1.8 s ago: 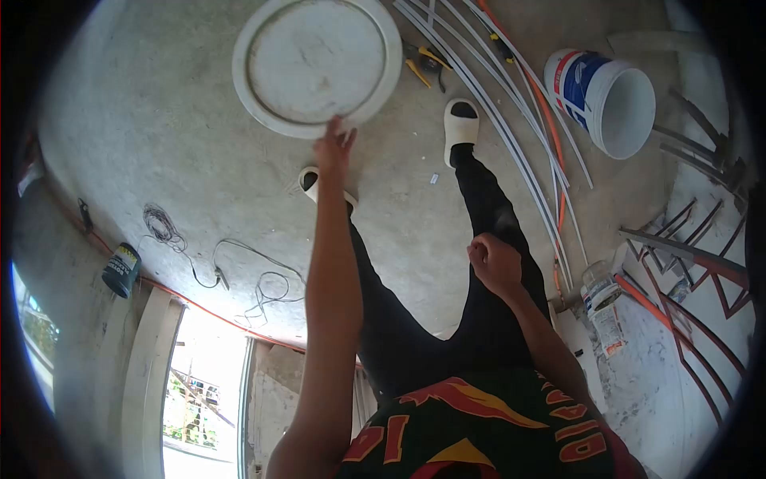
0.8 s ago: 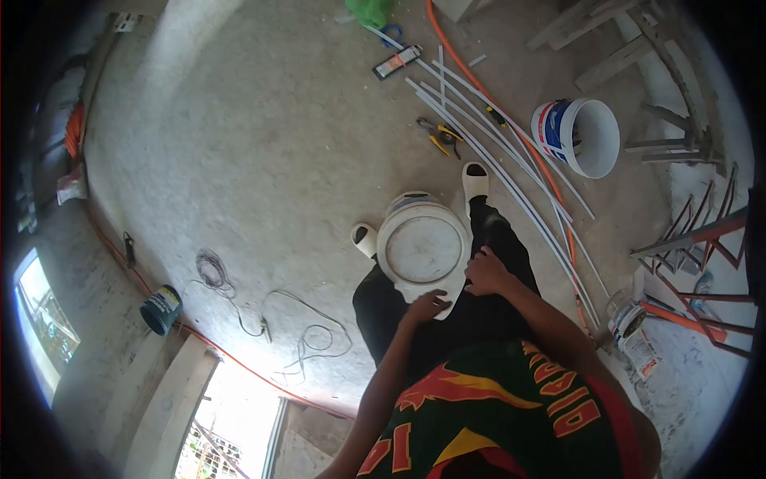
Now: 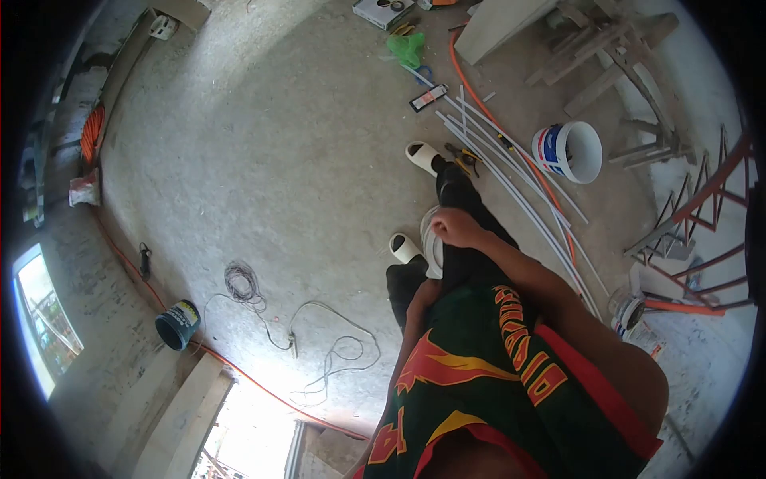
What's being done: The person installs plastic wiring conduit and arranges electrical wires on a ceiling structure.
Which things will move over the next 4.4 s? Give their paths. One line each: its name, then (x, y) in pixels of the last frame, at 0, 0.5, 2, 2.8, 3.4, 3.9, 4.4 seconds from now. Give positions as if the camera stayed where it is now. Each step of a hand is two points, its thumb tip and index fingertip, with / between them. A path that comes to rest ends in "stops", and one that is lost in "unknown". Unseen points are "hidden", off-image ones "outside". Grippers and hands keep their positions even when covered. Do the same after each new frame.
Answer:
short white plastic conduit strip: (463, 110) (463, 110) (455, 109) (485, 95) (421, 180) (419, 198) (372, 258)
left hand: (434, 282)/(433, 289) (454, 233)/(455, 244) (404, 174)/(399, 167) (406, 171)/(402, 167) (395, 181)/(385, 171) (361, 210)/(371, 206) (332, 278)/(332, 272)
right hand: (437, 226)/(437, 225) (467, 129)/(471, 134) (457, 119)/(458, 116) (482, 112)/(478, 109) (453, 188)/(448, 180) (453, 202)/(450, 197) (465, 158)/(471, 154)

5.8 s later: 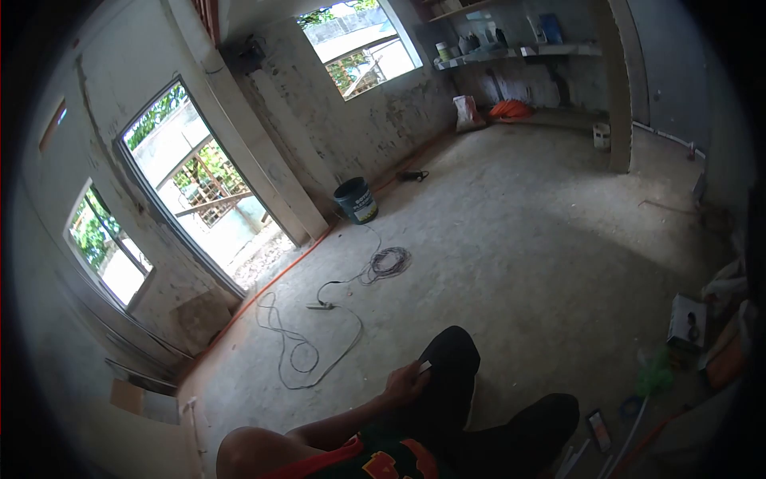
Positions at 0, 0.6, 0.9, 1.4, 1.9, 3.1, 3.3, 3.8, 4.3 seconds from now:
short white plastic conduit strip: (424, 368) (419, 295) (471, 284) (536, 276) (532, 5) hidden hidden hidden hidden
yellow-handled cutting pliers: hidden outside (514, 431) (579, 300) (641, 20) hidden hidden hidden hidden
left hand: (426, 371)/(421, 369) (400, 256)/(422, 250) (445, 249)/(461, 242) (479, 241)/(488, 236) (452, 11)/(462, 10) unknown
right hand: (546, 461)/(554, 462) (602, 470)/(596, 465) (525, 409)/(527, 407) (570, 290)/(578, 283) (624, 16)/(628, 21) unknown

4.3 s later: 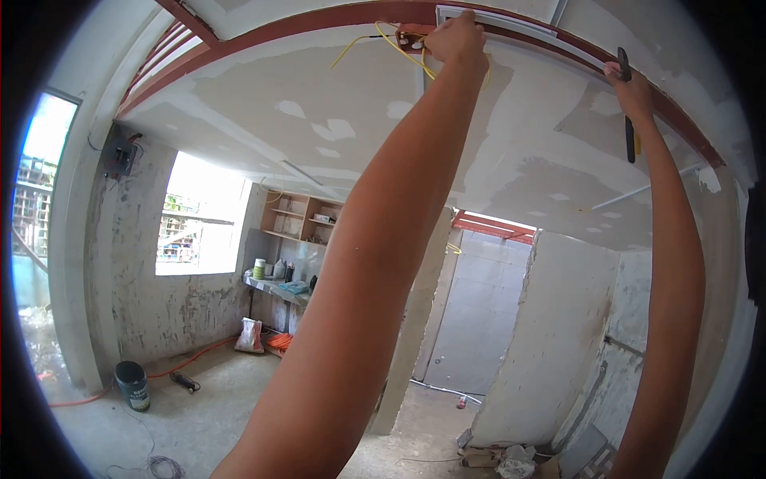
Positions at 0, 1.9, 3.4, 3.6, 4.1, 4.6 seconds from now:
short white plastic conduit strip: (539, 37) (542, 34) hidden hidden outside outside
yellow-handled cutting pliers: (628, 104) (627, 103) hidden hidden outside outside
left hand: (469, 15)/(463, 19) (451, 17)/(458, 14) unknown

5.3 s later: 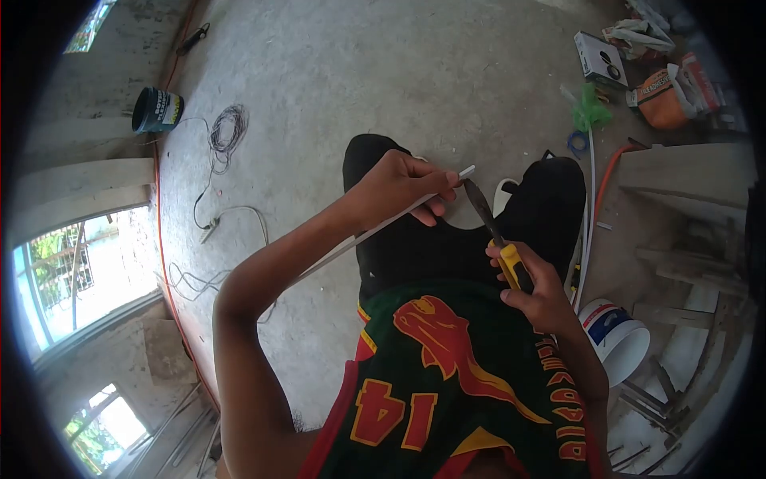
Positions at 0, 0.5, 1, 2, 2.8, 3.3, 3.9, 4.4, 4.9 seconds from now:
short white plastic conduit strip: (371, 232) (369, 261) (371, 265) (400, 300) (422, 264) stops
yellow-handled cutting pliers: (498, 237) (489, 265) (491, 270) (540, 267) (531, 240) (524, 237) stops
left hand: (456, 175)/(455, 191) (449, 210)/(448, 222) (457, 221)/(454, 229) (467, 283)/(472, 286) (478, 254)/(481, 260) (474, 253)/(477, 257) stops
right hand: (506, 297)/(493, 252) (496, 318)/(483, 278) (488, 313)/(485, 293) (572, 259)/(555, 239) (562, 244)/(556, 237) (556, 238)/(543, 227) (557, 241)/(539, 227) (550, 241)/(543, 233) (545, 236)/(543, 228)

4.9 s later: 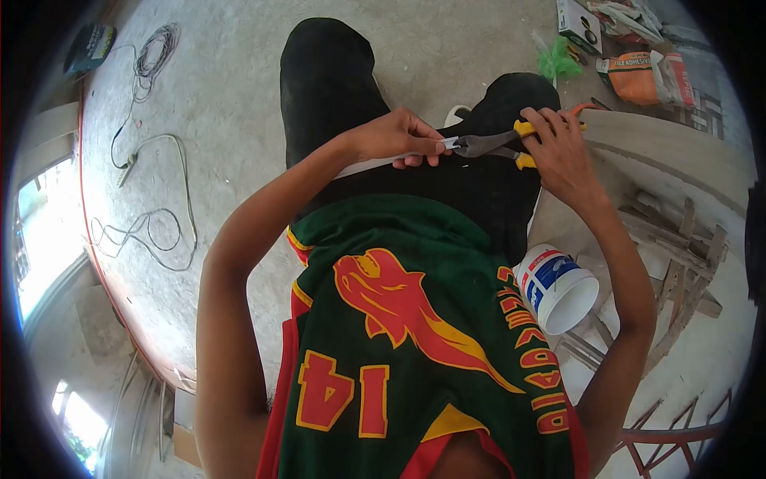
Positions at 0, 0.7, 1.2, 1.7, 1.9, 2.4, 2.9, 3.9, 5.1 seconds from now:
short white plastic conduit strip: (374, 164) (374, 163) (374, 163) (373, 162) (369, 166) (356, 180) (406, 140) (406, 183) (383, 204)
yellow-handled cutting pliers: (502, 144) (503, 143) (497, 143) (499, 142) (498, 145) (528, 129) (510, 127) (446, 213) (452, 173)
right hand: (534, 148)/(532, 138) (538, 145)/(528, 131) (534, 145)/(524, 131) (532, 143)/(527, 131) (530, 145)/(532, 141) (529, 154)/(530, 138) (486, 171)/(483, 147) (450, 259)/(456, 219) (443, 221)/(446, 169)

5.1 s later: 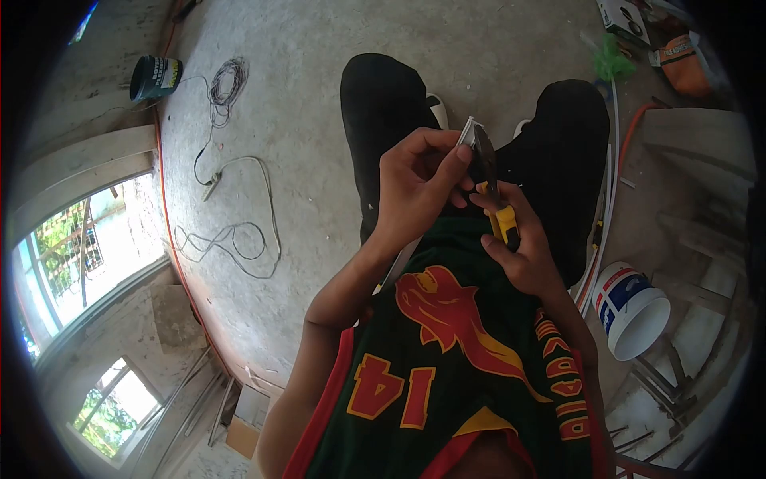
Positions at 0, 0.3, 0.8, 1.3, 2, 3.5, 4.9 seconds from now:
short white plastic conduit strip: (425, 222) (419, 235) (416, 247) (415, 249) (413, 242) (415, 244) (448, 184)
yellow-handled cutting pliers: (494, 192) (496, 189) (504, 188) (507, 189) (489, 176) (502, 191) (517, 194)
right hand: (488, 237)/(488, 188) (493, 239)/(491, 188) (499, 243)/(492, 196) (497, 241)/(482, 208) (477, 212)/(479, 202) (490, 228)/(492, 213) (511, 230)/(508, 189)

